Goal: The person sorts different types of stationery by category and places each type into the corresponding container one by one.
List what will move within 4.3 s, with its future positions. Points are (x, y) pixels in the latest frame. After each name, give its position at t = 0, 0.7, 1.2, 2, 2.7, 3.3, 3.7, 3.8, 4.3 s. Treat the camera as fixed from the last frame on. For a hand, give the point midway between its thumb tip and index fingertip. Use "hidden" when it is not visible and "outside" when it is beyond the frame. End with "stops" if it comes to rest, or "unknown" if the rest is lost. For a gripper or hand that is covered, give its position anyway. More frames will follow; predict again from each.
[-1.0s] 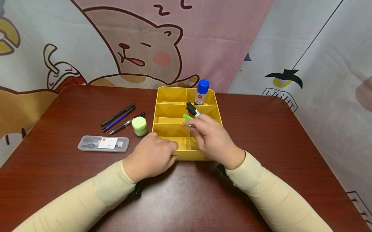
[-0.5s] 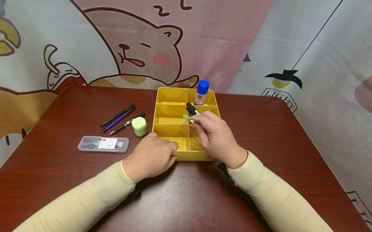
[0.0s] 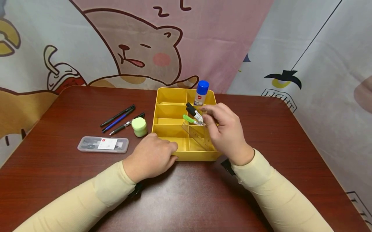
clear plastic ruler: (206, 128) (216, 123) (223, 117) (231, 112) (230, 110) (226, 109) (223, 108) stops
right hand: (203, 112) (220, 99) (228, 94) (233, 90) (233, 92) (228, 98) (226, 100) stops

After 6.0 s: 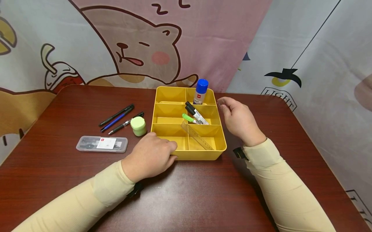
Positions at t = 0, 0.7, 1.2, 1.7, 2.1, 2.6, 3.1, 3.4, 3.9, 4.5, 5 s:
right hand: (222, 103) (217, 107) (218, 107) (221, 107) (224, 109) (225, 109) (225, 110) stops

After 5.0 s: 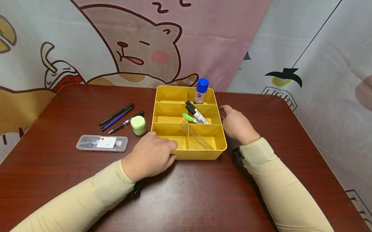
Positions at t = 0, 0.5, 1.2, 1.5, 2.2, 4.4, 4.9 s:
right hand: (224, 112) (224, 112) (223, 113) (223, 113) (220, 114) (224, 119) (225, 121)

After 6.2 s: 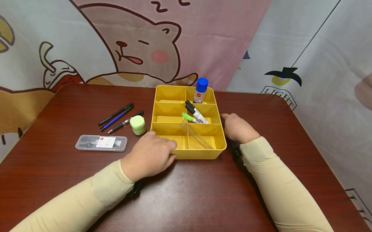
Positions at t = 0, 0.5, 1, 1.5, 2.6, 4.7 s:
right hand: (225, 122) (225, 122) (225, 122) (224, 122) (217, 128) unknown

